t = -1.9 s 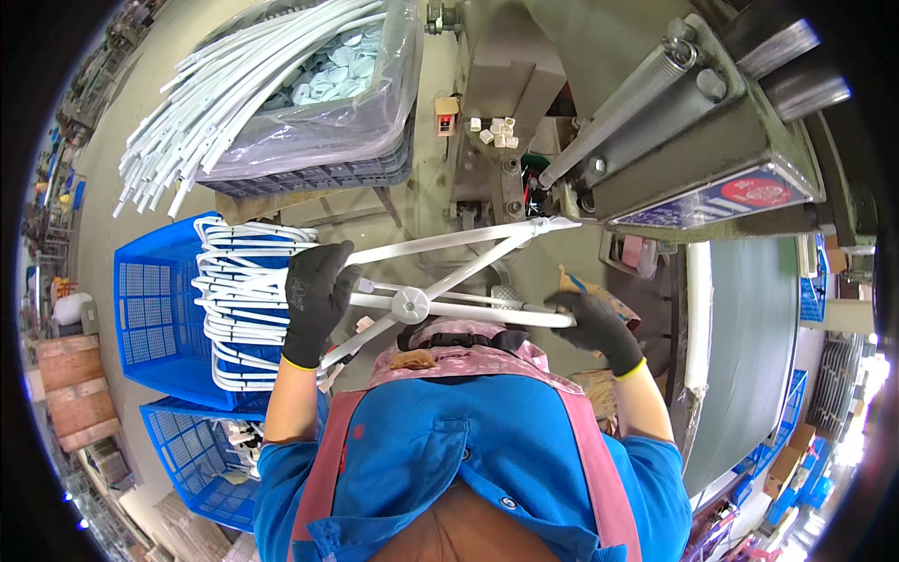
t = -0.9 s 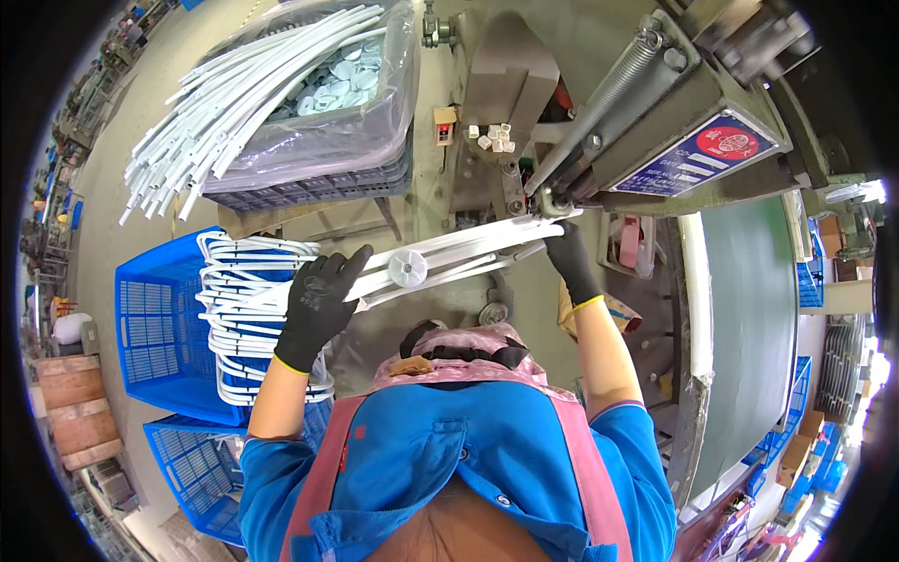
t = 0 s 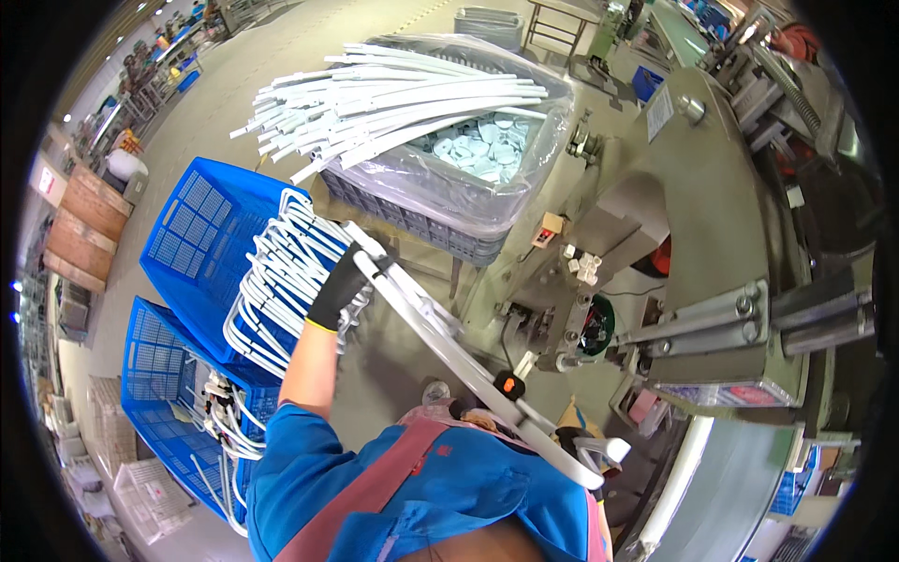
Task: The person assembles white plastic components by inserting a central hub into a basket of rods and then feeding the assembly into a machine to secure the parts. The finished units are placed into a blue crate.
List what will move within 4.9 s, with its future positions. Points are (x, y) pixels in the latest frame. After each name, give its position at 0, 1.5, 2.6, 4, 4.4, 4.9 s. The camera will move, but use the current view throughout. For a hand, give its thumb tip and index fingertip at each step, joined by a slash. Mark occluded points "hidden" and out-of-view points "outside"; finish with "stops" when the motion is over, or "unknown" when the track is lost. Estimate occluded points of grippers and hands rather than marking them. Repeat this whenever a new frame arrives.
white folding tube frame assembly: (464, 368) (510, 399) (547, 388) (543, 356) (532, 345) (537, 347)
white round plastic hub: hidden (537, 148) (581, 360) (582, 361) (574, 357) (574, 354)
left hand: (386, 263)/(384, 251) (533, 159)/(533, 150) (557, 352)/(561, 321) (476, 310)/(471, 304) (534, 426)/(543, 410) (547, 442)/(567, 401)
right hand: (559, 439)/(559, 433) (552, 464)/(562, 444) (613, 401)/(605, 378) (606, 382)/(610, 355) (589, 388)/(598, 358) (584, 382)/(599, 349)

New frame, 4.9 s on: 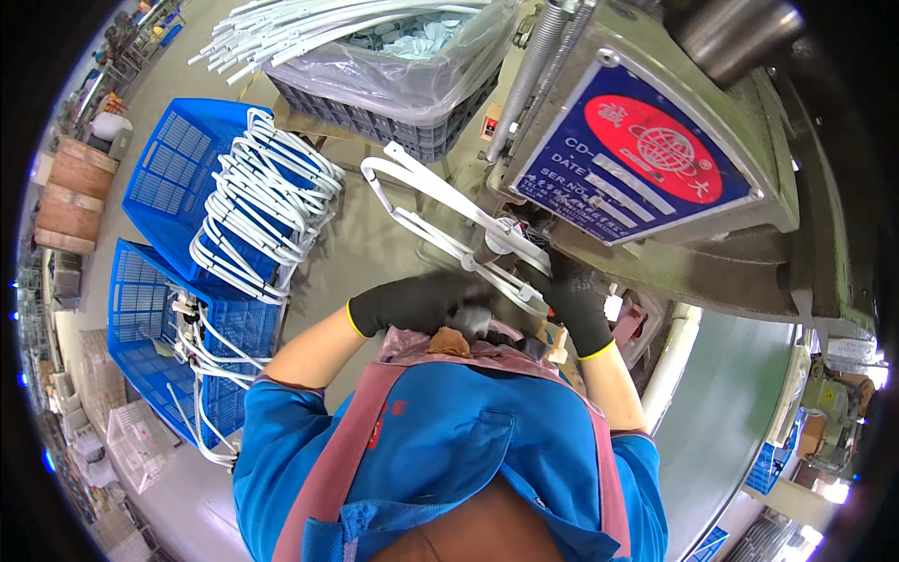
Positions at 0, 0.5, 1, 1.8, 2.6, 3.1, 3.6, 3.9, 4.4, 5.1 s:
white folding tube frame assembly: (464, 228) (447, 206) (466, 224) (469, 223) (509, 306) (512, 310) (501, 313) (492, 322) (491, 314) (505, 313)
white round plastic hub: (503, 236) (513, 238) (509, 239) (511, 237) (536, 379) (539, 386) (522, 382) (515, 384) (529, 388) (561, 366)
long curved white tube: hidden hidden hidden hidden hidden hidden hidden hidden (360, 24) (406, 346)
left hand: (466, 334)/(494, 290) (508, 256)/(525, 213) (409, 143)/(407, 144) (411, 133)/(413, 138) (515, 218)/(516, 224) (521, 217)/(511, 229) (524, 225)/(516, 240) (498, 242)/(501, 236) (317, 36)/(321, 27) (294, 281)/(297, 272)
right hand: (519, 273)/(538, 237) (519, 270)/(541, 244) (519, 275)/(551, 250) (534, 269)/(564, 252) (520, 392)/(540, 383) (523, 403)/(542, 391) (505, 404)/(522, 402) (503, 398)/(522, 391) (513, 394)/(537, 390) (526, 381)/(575, 338)

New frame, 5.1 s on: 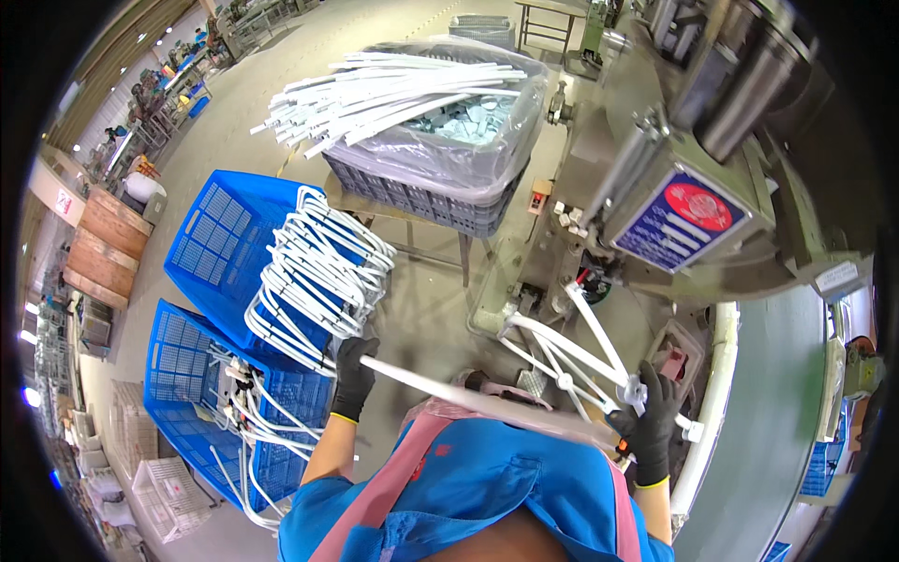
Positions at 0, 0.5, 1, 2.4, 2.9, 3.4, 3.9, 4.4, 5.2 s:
white folding tube frame assembly: (579, 358) (594, 352) (594, 359) (591, 374) (582, 358) (586, 361) (580, 357) (590, 359) (554, 379)
white round plastic hub: (634, 392) (647, 372) (634, 371) (631, 392) (626, 396) (620, 401) (620, 400) (620, 399) (587, 412)
long curved white tube: (485, 403) (609, 385) (635, 345) (618, 353) (663, 374) (670, 389) (609, 332) (614, 351) (575, 375)
left hand: (373, 349)/(376, 340) (459, 367)/(472, 346) (533, 330)/(545, 312) (550, 317)/(566, 293) (567, 296)/(584, 277) (562, 294)/(580, 272) (554, 294)/(579, 257) (542, 272)/(571, 252) (484, 318)/(500, 300)
right hand: (603, 413)/(639, 369) (676, 385)/(660, 383) (710, 388)/(706, 378) (681, 383)/(696, 373) (604, 328)/(604, 300) (603, 319)/(599, 304) (584, 373)/(620, 327) (619, 412)/(637, 382) (595, 415)/(601, 387)

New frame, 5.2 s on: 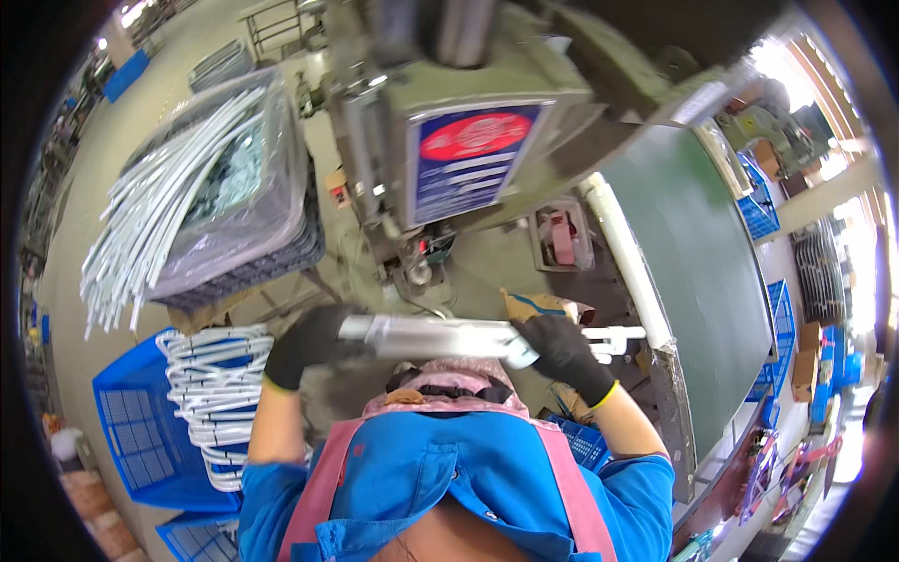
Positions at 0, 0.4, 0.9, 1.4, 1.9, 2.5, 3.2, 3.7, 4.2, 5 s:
white folding tube frame assembly: (471, 340) (562, 280) (689, 166) hidden hidden hidden hidden hidden hidden hidden
long curved white tube: (485, 330) (560, 332) hidden hidden hidden hidden hidden hidden hidden hidden
white U-tube with black and orange fittings: hidden hidden hidden (315, 559) (309, 561) outside outside (348, 534) (353, 551) (288, 511)
white U-tube with end brackets: hidden hidden hidden hidden hidden (228, 457) (228, 457) (228, 457) (262, 460) (336, 431)
left hand: (371, 349)/(372, 321) (453, 406)/(462, 365) (488, 351)/(482, 327) (371, 517)/(372, 521) (282, 534)/(287, 535) outside outside outside outside outside
right hand: (529, 343)/(515, 319) (601, 312)/(586, 299) (642, 213)/(645, 185) (441, 384)/(428, 374) (337, 409)/(332, 399) (257, 476)/(251, 474) outside (259, 498)/(259, 496) (235, 470)/(243, 462) (419, 403)/(431, 397)

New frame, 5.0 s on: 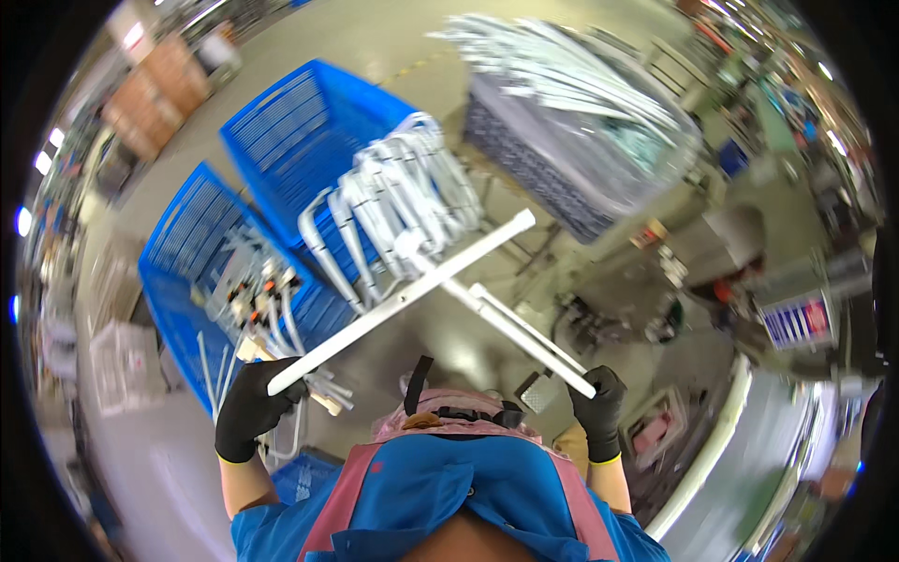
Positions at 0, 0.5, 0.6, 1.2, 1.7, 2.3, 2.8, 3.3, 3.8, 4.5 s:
white U-tube with black and orange fittings: (400, 299) (610, 406) (620, 411) (615, 345) (624, 328) (634, 342) (639, 397) (618, 380) (636, 368) (646, 299)
white U-tube with end brackets: (499, 320) (590, 446) (589, 442) (636, 452) (632, 445) (651, 438) (628, 427) (612, 410) (626, 393) (628, 325)
left hand: (296, 393)/(309, 373) (525, 389)/(533, 375) (542, 387)/(554, 379) (598, 143)/(599, 141) (596, 156)/(597, 159) (631, 132)/(636, 119) (627, 407)/(637, 405) (669, 329)/(677, 304) (655, 339)/(670, 315) (611, 266)/(604, 265)
right hand: (572, 380)/(587, 386) (648, 474)/(659, 486) (640, 474)/(649, 477) (603, 401)/(611, 395) (605, 389)/(614, 378) (623, 392)/(629, 389) (633, 440)/(639, 434) (640, 435)/(637, 425) (657, 416)/(654, 409) (671, 358)/(669, 342)

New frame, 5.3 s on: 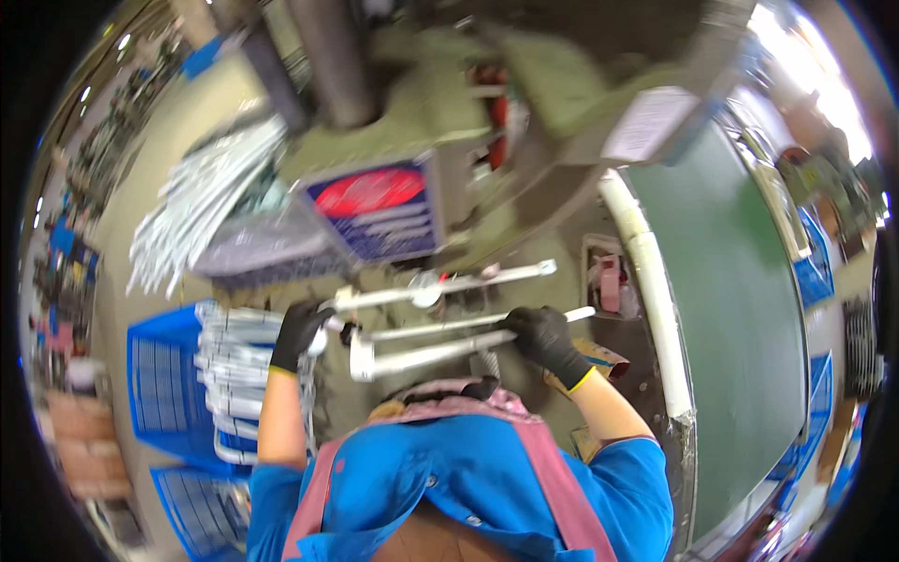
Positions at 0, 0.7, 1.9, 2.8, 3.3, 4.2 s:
white U-tube with black and orange fittings: (435, 288) (402, 296) (413, 292) (396, 297) stops
white U-tube with end brackets: (442, 351) (397, 279) (426, 278) (405, 282) stops
white round plastic hub: (315, 341) (333, 347) (340, 345) (406, 356) (415, 350) (405, 322)
white round plastic hub: hidden hidden hidden (391, 343) (306, 267) hidden
left hand: (331, 314)/(329, 307) (343, 310)/(344, 301) (346, 312)/(343, 299) (385, 347)/(401, 328) (286, 264)/(302, 254) (418, 344)/(415, 296)
right hand: (508, 338)/(501, 325) (466, 294)/(461, 276) (480, 343)/(471, 295) (414, 365)/(406, 336) (418, 363)/(423, 342) (420, 349)/(414, 322)

